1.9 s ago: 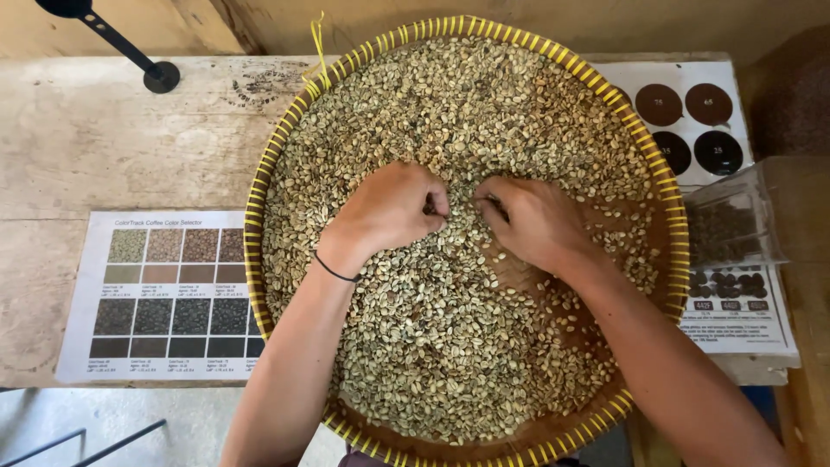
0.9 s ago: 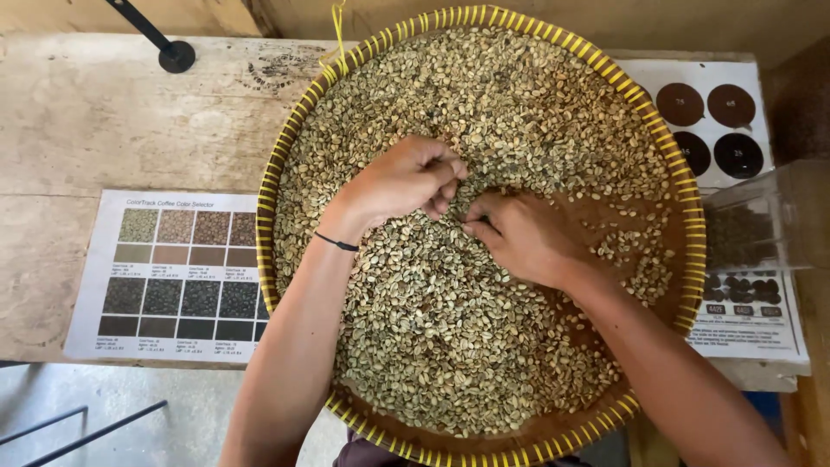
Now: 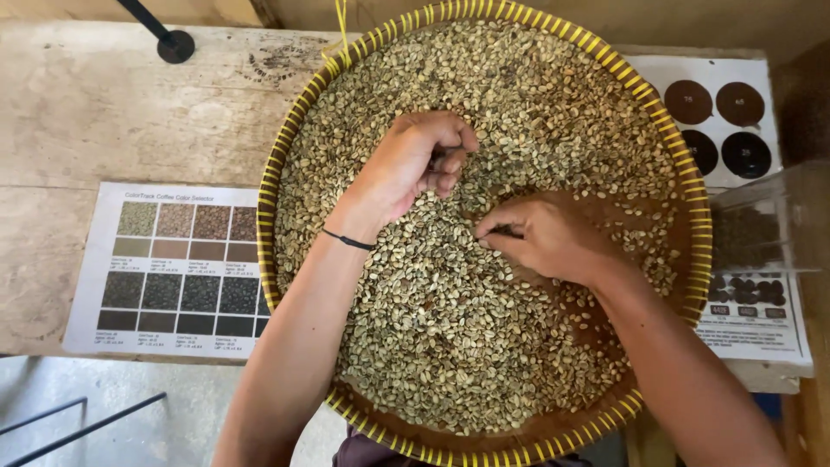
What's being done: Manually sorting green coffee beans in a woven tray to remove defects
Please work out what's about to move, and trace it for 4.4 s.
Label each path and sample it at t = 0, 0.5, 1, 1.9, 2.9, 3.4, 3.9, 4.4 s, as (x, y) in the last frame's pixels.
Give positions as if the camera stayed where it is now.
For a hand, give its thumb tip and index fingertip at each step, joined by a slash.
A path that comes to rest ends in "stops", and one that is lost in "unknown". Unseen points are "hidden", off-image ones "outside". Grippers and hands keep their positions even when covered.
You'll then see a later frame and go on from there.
left hand: (460, 136)/(477, 144) (458, 160)/(469, 178) (463, 165)/(481, 177) (454, 160)/(462, 180) (446, 233)/(451, 239) (451, 235)/(460, 239) (453, 234)/(455, 234) (449, 234)/(454, 229)
right hand: (487, 236)/(483, 235) (495, 248)/(483, 235) (484, 237)/(476, 236) (457, 246)/(450, 239) (504, 224)/(492, 234) (483, 247)/(481, 244) (484, 254)/(482, 253) (474, 254)/(474, 257)

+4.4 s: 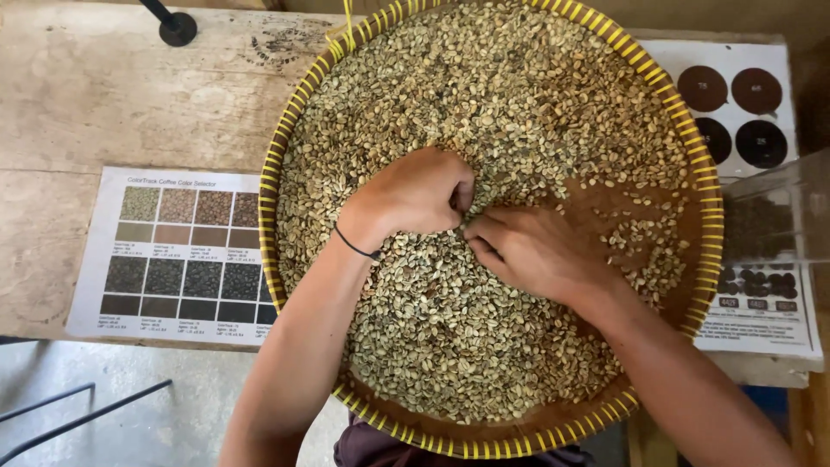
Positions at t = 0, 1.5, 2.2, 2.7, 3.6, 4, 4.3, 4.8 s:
left hand: (453, 221)/(458, 216) (493, 157)/(498, 169) (480, 159)/(496, 174) (474, 151)/(496, 164) (494, 256)/(502, 251) (495, 253)/(511, 253) (491, 271)/(506, 268) (486, 248)/(493, 257)
right hand: (478, 242)/(478, 245) (506, 229)/(507, 219) (536, 208)/(526, 202) (507, 221)/(512, 214) (549, 252)/(537, 269) (518, 279)/(518, 273) (536, 270)/(528, 256) (571, 257)/(541, 261)

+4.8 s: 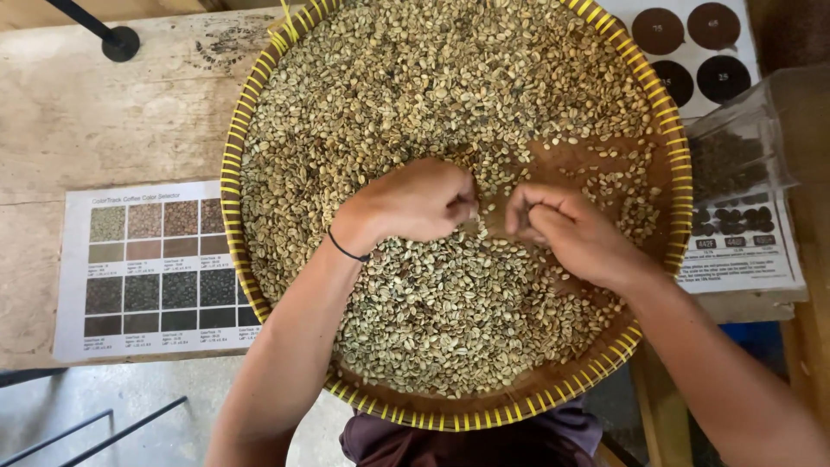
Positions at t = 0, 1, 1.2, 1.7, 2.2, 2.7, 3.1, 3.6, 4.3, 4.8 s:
left hand: (452, 220)/(461, 229) (441, 170)/(453, 182) (441, 194)/(451, 201) (451, 216)/(460, 215) (447, 215)/(455, 213) (446, 213)/(447, 214) (444, 152)/(449, 170) (451, 156)/(459, 170) (457, 148)/(464, 171) (471, 241)/(475, 241)
right hand: (536, 218)/(506, 226) (487, 226)/(474, 217) (522, 195)/(502, 191) (519, 198)/(495, 204) (470, 218)/(467, 211) (470, 217)/(469, 210) (464, 207)/(457, 203) (515, 195)/(493, 199) (494, 211)/(481, 201) (517, 201)/(502, 195)

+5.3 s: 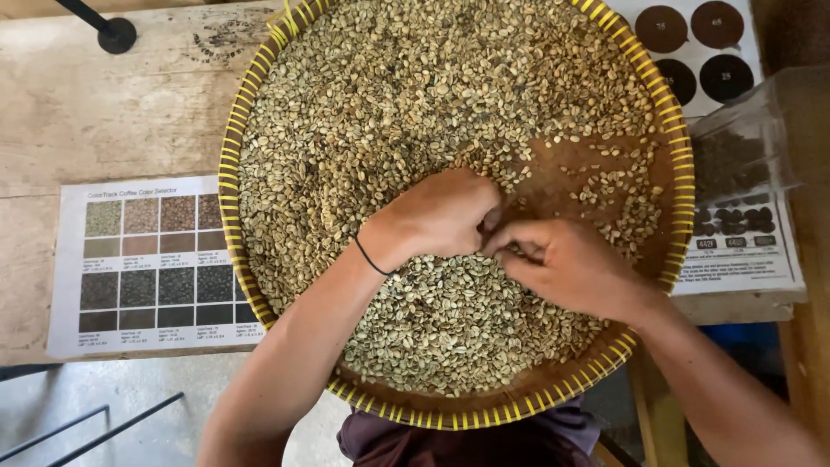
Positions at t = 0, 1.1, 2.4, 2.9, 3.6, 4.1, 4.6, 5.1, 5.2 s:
left hand: (476, 248)/(488, 243) (462, 227)/(475, 221) (424, 104)/(437, 105) (423, 104)/(443, 124) (451, 168)/(462, 182) (466, 191)/(475, 194) (482, 198)/(493, 185) (488, 209)/(496, 193) (487, 207)/(498, 194)
right hand: (513, 263)/(496, 260) (476, 254)/(471, 248) (489, 197)/(485, 199) (489, 221)/(471, 215) (510, 210)/(500, 201) (519, 202)/(509, 192) (509, 207)/(509, 192) (562, 170)/(550, 174) (563, 156)/(553, 163)

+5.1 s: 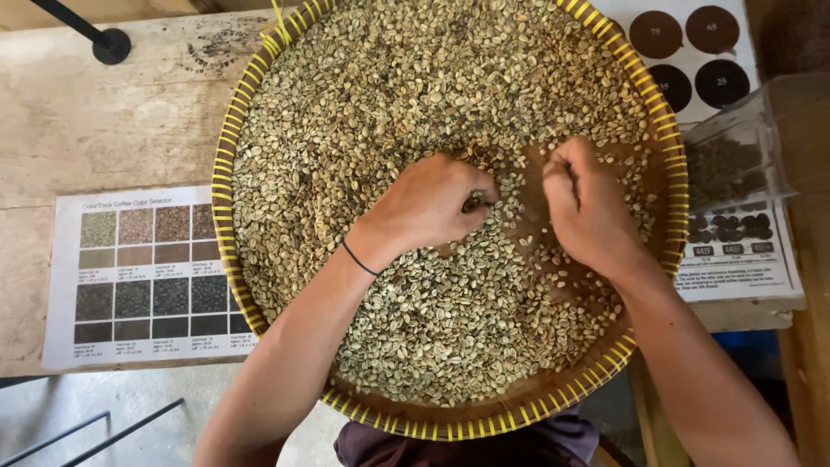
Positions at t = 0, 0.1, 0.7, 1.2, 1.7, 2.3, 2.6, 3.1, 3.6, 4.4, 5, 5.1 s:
handful of dark defective coffee beans: (473, 202) (471, 204) (471, 204) (495, 217) (590, 197) (705, 173) (777, 158) hidden hidden hidden hidden hidden
left hand: (481, 219)/(489, 203) (480, 217)/(491, 203) (487, 217)/(497, 212) (508, 132)/(527, 155) (554, 206)/(589, 125) (508, 136)/(505, 99) (503, 155)/(517, 108) (453, 125)/(469, 87) (412, 115)/(393, 64) (405, 110)/(389, 80) (450, 142)/(434, 75) (492, 171)/(480, 105)
right hand: (555, 179)/(544, 183) (555, 166)/(546, 172) (537, 173)/(521, 204) (533, 161)/(486, 168) (520, 171)/(502, 159) outside/(800, 128) (807, 135)/(757, 142) outside/(812, 117) (473, 328)/(477, 241) (425, 173)/(418, 113) (513, 169)/(490, 127) (531, 143)/(512, 117)

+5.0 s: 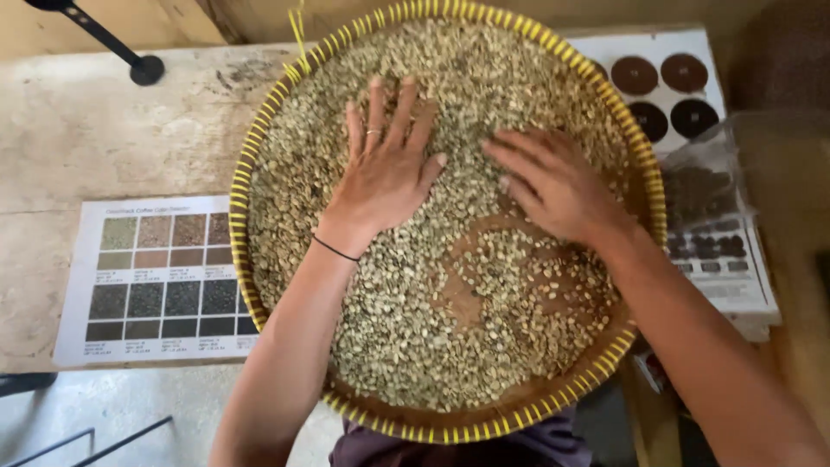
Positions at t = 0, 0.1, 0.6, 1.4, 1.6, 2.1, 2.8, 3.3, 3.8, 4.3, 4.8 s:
left hand: (450, 153)/(437, 96) (487, 181)/(477, 123) (564, 293)/(557, 220) (460, 197)/(467, 143) (456, 201)/(460, 148) (461, 221)/(470, 212) (455, 209)/(458, 206) (466, 217)/(462, 214) (443, 191)/(439, 188) (460, 214)/(462, 207) (454, 205)/(454, 198)
right hand: (507, 182)/(487, 143) (524, 159)/(506, 136) (533, 155)/(521, 133) (516, 164)/(514, 123) (505, 172)/(507, 120) (498, 195)/(494, 189) (492, 196)/(487, 194) (526, 185)/(509, 193) (503, 228)/(497, 219) (521, 189)/(513, 190) (506, 188)/(496, 188)

